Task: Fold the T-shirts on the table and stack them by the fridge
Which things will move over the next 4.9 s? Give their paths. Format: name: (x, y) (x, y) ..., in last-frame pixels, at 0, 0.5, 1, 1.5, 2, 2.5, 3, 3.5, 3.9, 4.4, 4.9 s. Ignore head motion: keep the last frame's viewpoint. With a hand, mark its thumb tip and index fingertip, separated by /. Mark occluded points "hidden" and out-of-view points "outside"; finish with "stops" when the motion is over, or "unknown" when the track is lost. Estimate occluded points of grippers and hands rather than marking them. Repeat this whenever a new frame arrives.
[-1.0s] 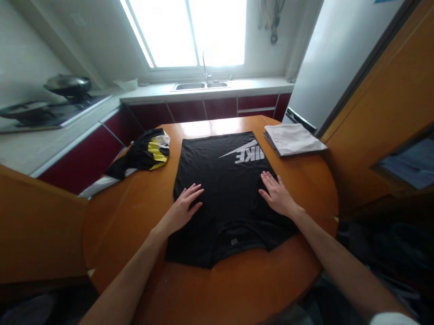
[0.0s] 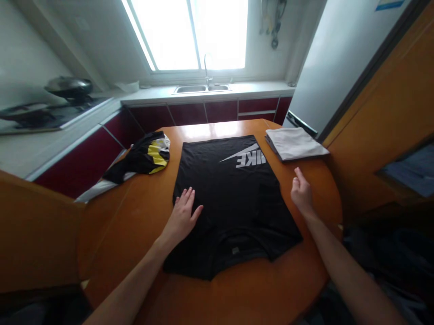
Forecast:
left hand: (201, 205)/(197, 190) (187, 200)/(187, 187) (165, 198)/(168, 196) (210, 218)/(207, 199) (202, 211)/(205, 197) (168, 202)/(178, 201) (172, 202)/(175, 202) (173, 199)/(177, 194) (179, 206)/(182, 204) (168, 198)/(178, 189) (166, 200)/(177, 192)
right hand: (294, 178)/(294, 167) (288, 181)/(282, 178) (288, 183)/(284, 180) stops

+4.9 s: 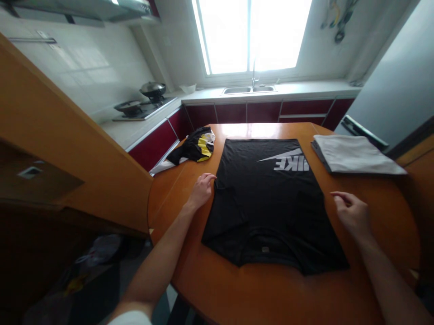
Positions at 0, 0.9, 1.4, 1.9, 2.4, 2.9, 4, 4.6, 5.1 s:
black Nike T-shirt: (267, 196) (267, 195) (267, 195) (268, 197) (268, 195) (267, 197) (262, 189) (261, 185) (262, 185)
left hand: (209, 184)/(218, 179) (222, 205)/(227, 201) (203, 245)/(220, 240) (203, 238)/(216, 236) (207, 239)/(213, 238) (205, 239)/(211, 242) (219, 187)/(217, 186) (219, 182)/(217, 180) (226, 184)/(228, 177)
right hand: (336, 197)/(331, 194) (347, 199)/(340, 194) (339, 265)/(325, 255) (351, 266)/(326, 249) (347, 260)/(332, 250) (345, 262)/(331, 257) (306, 185)/(306, 187) (305, 179)/(304, 181) (309, 175)/(308, 170)

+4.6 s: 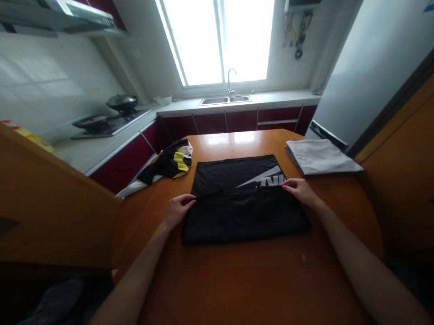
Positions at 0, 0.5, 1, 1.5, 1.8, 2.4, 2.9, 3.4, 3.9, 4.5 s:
left hand: (197, 201)/(196, 198) (204, 203)/(206, 194) (219, 218)/(220, 201) (194, 198)/(199, 190) (177, 196)/(181, 187) (221, 219)/(221, 201) (222, 219)/(222, 202) unknown
right hand: (282, 187)/(282, 188) (284, 182)/(284, 177) (264, 201)/(268, 189) (276, 191)/(279, 183) (285, 185)/(284, 176) (306, 180)/(304, 169) (253, 212)/(253, 195) (264, 200)/(268, 187) (270, 195)/(271, 185) (276, 192)/(269, 186)

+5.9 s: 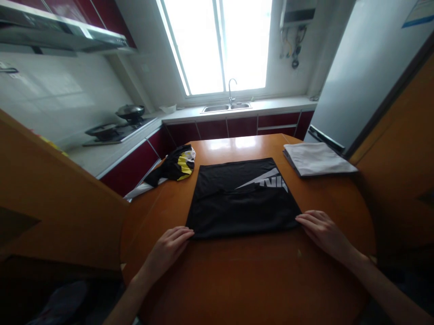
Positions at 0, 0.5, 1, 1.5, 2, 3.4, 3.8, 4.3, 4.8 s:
black Nike T-shirt: (241, 198) (241, 209) (240, 256) (240, 228) (242, 225) stops
left hand: (186, 239)/(195, 234) (176, 252)/(185, 249) (149, 281)/(158, 277) (188, 212)/(188, 209) (193, 205)/(193, 203) (240, 218)/(238, 202) (240, 220)/(238, 203) (219, 216)/(216, 201) (208, 218)/(198, 206)
right hand: (305, 225)/(295, 221) (318, 237)/(311, 236) (342, 245)/(333, 240) (285, 196)/(283, 194) (281, 191)/(279, 190) (279, 201)/(279, 189) (246, 213)/(245, 198) (244, 213)/(244, 199) (270, 195)/(271, 185)

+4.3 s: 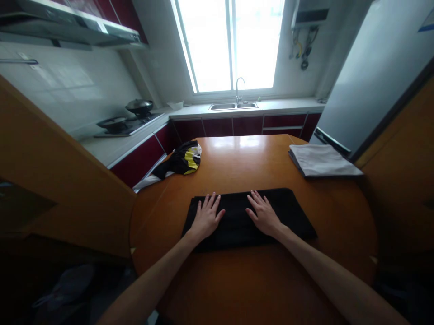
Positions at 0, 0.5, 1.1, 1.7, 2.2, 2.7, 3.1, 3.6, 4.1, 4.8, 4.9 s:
black Nike T-shirt: (245, 218) (245, 218) (245, 218) (245, 218) (245, 218) (247, 215) (246, 215) (226, 219) (225, 220) (216, 220) (214, 222)
left hand: (224, 209)/(221, 196) (213, 211)/(204, 199) (244, 216)/(241, 199) (242, 215)/(240, 200) (241, 214)/(239, 199) (241, 214)/(240, 200) (243, 208)/(245, 197) (251, 216)/(257, 204) (252, 217)/(248, 206) (203, 211)/(204, 193) (199, 217)/(200, 200)
right hand: (248, 208)/(248, 195) (274, 192)/(275, 183) (258, 206)/(258, 193) (256, 205)/(256, 192) (292, 195)/(296, 194) (290, 201)/(289, 204) (290, 202)/(284, 195) (251, 214)/(252, 197) (261, 210)/(253, 200) (241, 245)/(228, 227) (242, 248)/(225, 233)

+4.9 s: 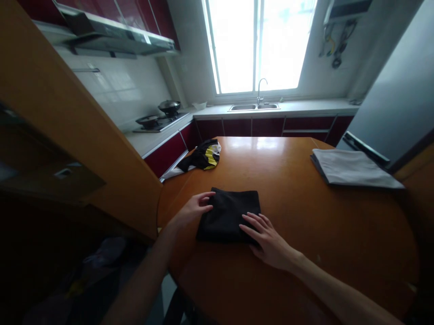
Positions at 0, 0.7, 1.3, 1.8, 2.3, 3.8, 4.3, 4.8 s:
black Nike T-shirt: (229, 215) (230, 215) (232, 215) (232, 215) (232, 215) (229, 214) (230, 212) (262, 196)
left hand: (216, 208)/(217, 193) (209, 212)/(211, 201) (218, 202)/(220, 192) (226, 204)/(224, 192) unknown
right hand: (254, 243)/(239, 226) (263, 246)/(238, 233) (257, 249)/(235, 237) (262, 221)/(254, 207) (238, 202)/(241, 189) (250, 215)/(247, 205) (255, 204)/(260, 192) (292, 190)/(289, 191)

